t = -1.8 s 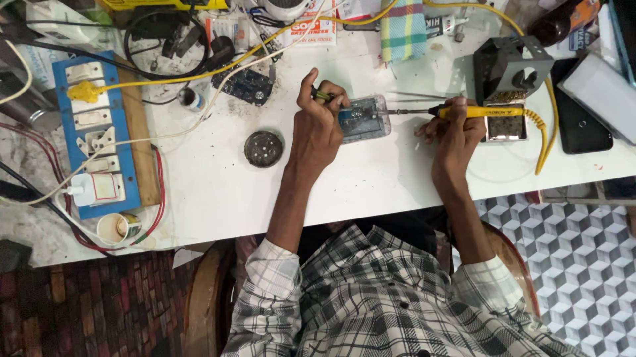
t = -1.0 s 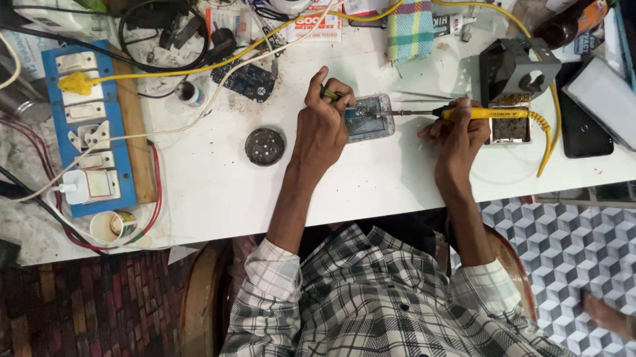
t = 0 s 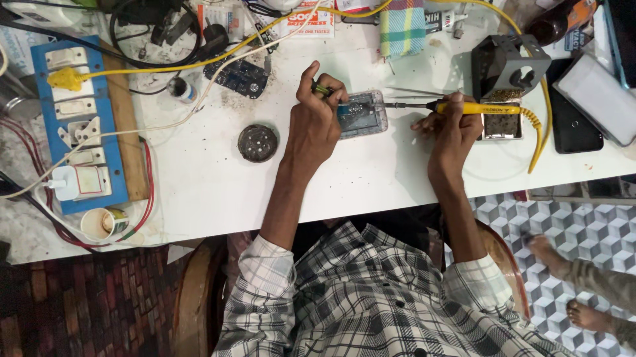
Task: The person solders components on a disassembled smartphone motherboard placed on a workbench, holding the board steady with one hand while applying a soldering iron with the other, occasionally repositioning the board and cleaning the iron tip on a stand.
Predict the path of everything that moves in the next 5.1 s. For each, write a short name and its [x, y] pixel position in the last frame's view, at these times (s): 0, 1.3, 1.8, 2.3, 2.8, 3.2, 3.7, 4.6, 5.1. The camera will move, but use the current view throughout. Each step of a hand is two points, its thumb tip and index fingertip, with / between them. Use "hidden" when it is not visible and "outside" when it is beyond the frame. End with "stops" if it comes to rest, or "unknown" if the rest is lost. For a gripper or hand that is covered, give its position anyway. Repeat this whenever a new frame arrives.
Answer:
small green and black screwdriver: [322, 90] [324, 87] [323, 87] [323, 86] [322, 86] [321, 89] [324, 95] [320, 92] [307, 91]
left hand: [332, 94]/[314, 63] [336, 91]/[316, 61] [336, 90]/[316, 62] [336, 90]/[315, 61] [336, 90]/[313, 59] [332, 94]/[311, 62] [331, 100]/[313, 69] [327, 95]/[326, 92] [320, 90]/[293, 74]
right hand: [459, 94]/[443, 104] [463, 96]/[450, 103] [466, 93]/[451, 100] [465, 93]/[450, 99] [461, 92]/[448, 105] [474, 93]/[456, 101] [471, 95]/[451, 100] [481, 99]/[460, 103] [462, 93]/[446, 102]

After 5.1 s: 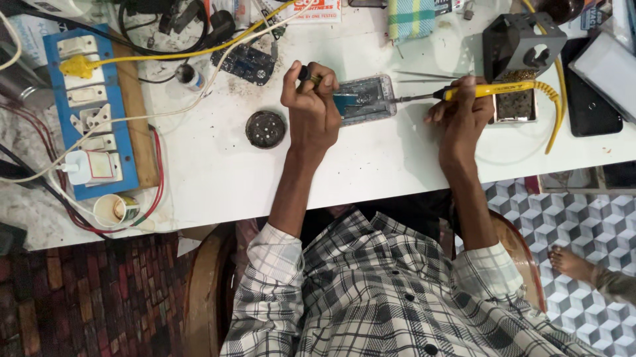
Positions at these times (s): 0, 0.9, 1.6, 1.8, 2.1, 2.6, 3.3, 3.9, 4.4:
small green and black screwdriver: [314, 78] [322, 75] [328, 80] [329, 82] [328, 78] [321, 72] [328, 80] [327, 83] [326, 86]
left hand: [327, 78]/[301, 62] [335, 76]/[311, 55] [333, 88]/[320, 56] [334, 89]/[319, 52] [334, 87]/[313, 44] [332, 78]/[306, 37] [339, 85]/[319, 48] [335, 90]/[316, 52] [334, 90]/[316, 55]
right hand: [472, 79]/[456, 89] [469, 79]/[451, 85] [473, 84]/[452, 89] [474, 80]/[455, 86] [471, 67]/[458, 82] [475, 72]/[460, 87] [463, 72]/[449, 84] stops

